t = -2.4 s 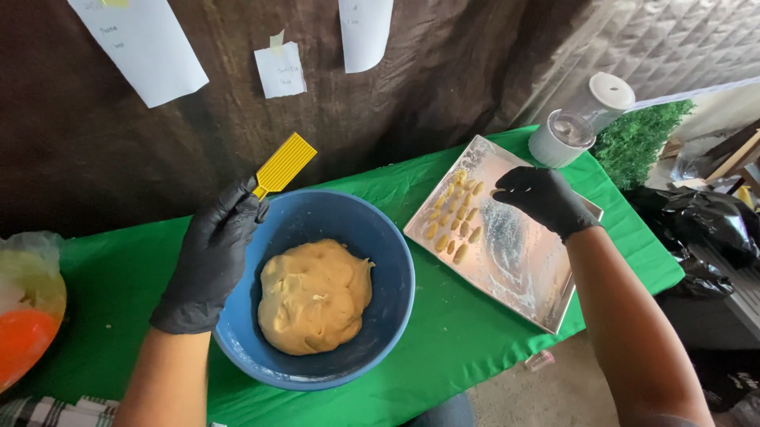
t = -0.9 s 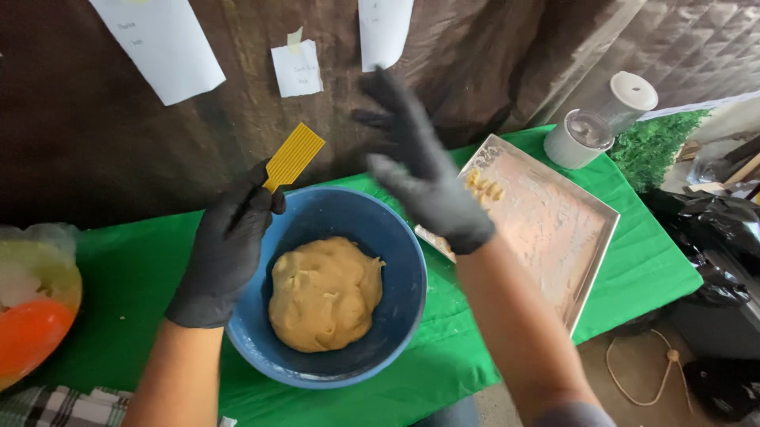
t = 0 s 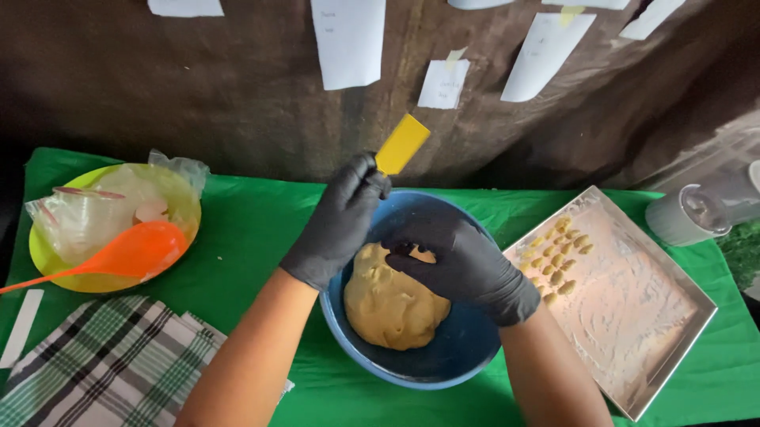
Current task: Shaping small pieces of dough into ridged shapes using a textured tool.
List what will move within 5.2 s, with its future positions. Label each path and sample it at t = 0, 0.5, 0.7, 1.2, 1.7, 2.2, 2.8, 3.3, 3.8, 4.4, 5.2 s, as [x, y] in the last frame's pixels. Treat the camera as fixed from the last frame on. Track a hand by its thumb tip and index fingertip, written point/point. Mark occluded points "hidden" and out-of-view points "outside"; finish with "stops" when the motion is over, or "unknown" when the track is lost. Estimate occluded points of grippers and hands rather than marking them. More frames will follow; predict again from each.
yellow ridged gnocchi paddle: [400, 147] [430, 170] [433, 179] [406, 146] [395, 136] [394, 143] stops
left hand: [381, 174]/[384, 185] [402, 188]/[412, 185] [407, 193]/[417, 186] [386, 172]/[394, 174] [375, 167]/[383, 165] stops
right hand: [389, 253]/[391, 239] [408, 189]/[433, 143] [427, 175]/[435, 159] [506, 134]/[495, 141] [448, 162]/[445, 162] [398, 294]/[404, 285] [437, 284]/[420, 255] [424, 295]/[420, 264] [393, 305]/[387, 296] [395, 308]/[382, 290] [403, 294]/[394, 290]

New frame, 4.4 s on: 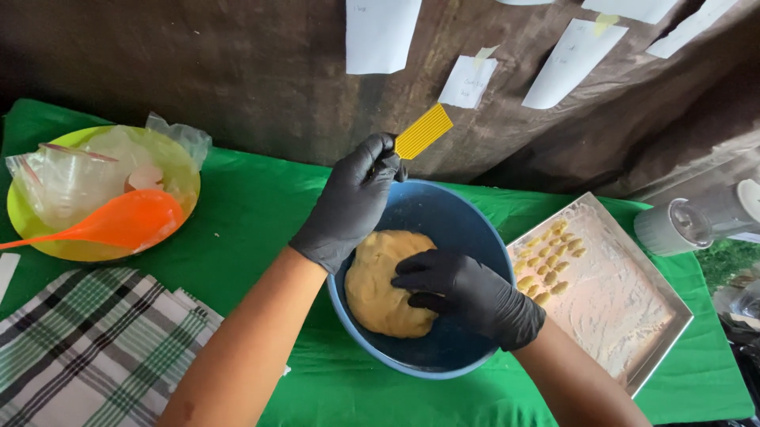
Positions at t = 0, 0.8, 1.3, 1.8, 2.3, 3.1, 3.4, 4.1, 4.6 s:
yellow ridged gnocchi paddle: [420, 134] [420, 132] [421, 133] [408, 204] [390, 221] [384, 219] stops
left hand: [394, 153]/[403, 156] [395, 155]/[406, 152] [394, 157]/[404, 156] [383, 204]/[380, 200] [383, 209]/[380, 205] [418, 293]/[439, 250] [411, 294]/[438, 246] [413, 291]/[437, 249] [418, 291]/[438, 249]
right hand: [403, 298]/[390, 279] [411, 284]/[401, 280] [407, 287]/[398, 277] [408, 290]/[399, 283] [410, 292]/[407, 278] [409, 291]/[402, 283] [401, 298]/[400, 285] [409, 294]/[400, 281] [407, 297]/[401, 279]

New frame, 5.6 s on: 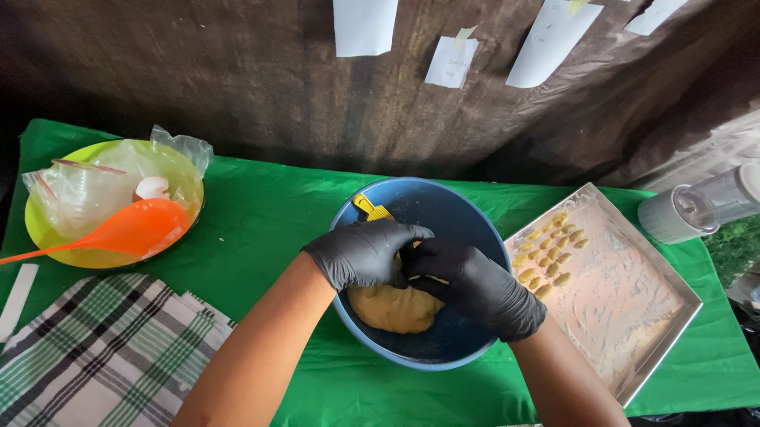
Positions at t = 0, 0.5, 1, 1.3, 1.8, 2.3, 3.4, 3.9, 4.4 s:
small piece of dough: hidden hidden [442, 276] [445, 269] [448, 224] [427, 198] stops
left hand: [417, 285]/[439, 240] [416, 281]/[443, 226] [412, 276]/[419, 256] [416, 280]/[416, 262] [422, 266]/[433, 246] [406, 184]/[428, 170] [423, 204]/[427, 195] stops
right hand: [406, 283]/[398, 276] [407, 283]/[398, 275] [412, 273]/[403, 266] [415, 263]/[408, 257] [442, 235]/[445, 215] [424, 194]/[431, 179] [415, 213]/[424, 182] [422, 206]/[426, 180] [423, 200]/[423, 183]

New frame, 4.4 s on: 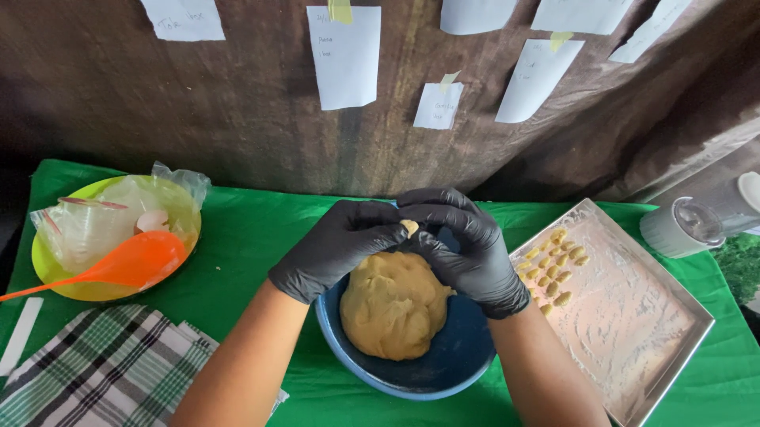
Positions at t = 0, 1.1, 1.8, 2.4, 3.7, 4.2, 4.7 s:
yellow ridged gnocchi paddle: [364, 245] [364, 245] [364, 204] [390, 202] [436, 196] [429, 192] [421, 188]
small piece of dough: [410, 227] [427, 207] [424, 220] [432, 218] hidden hidden hidden
left hand: [410, 231]/[414, 223] [370, 246]/[357, 233] [327, 215]/[324, 203] [345, 208]/[349, 200] [400, 226]/[419, 174] [402, 222]/[410, 178] [392, 213]/[400, 177]
right hand: [403, 228]/[401, 212] [422, 209]/[424, 188] [409, 225]/[414, 206] [418, 228]/[428, 206] [427, 210]/[427, 224] [423, 214]/[417, 205] [423, 214]/[415, 210]

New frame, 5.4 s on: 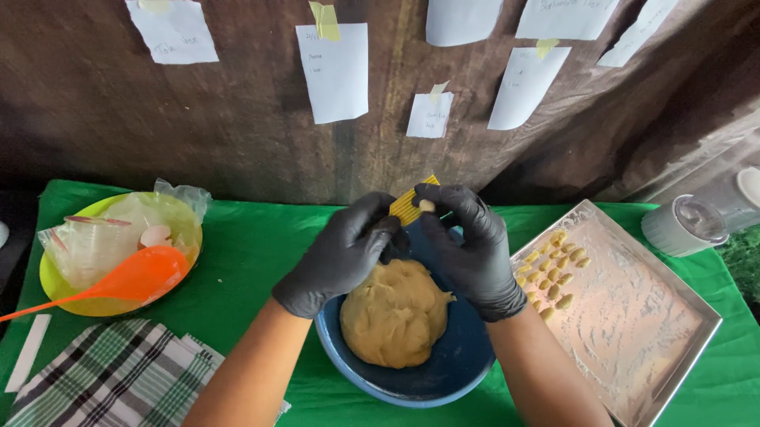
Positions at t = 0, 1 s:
small piece of dough: [426, 205] [406, 211]
left hand: [395, 225]/[406, 210] [408, 214]/[411, 222]

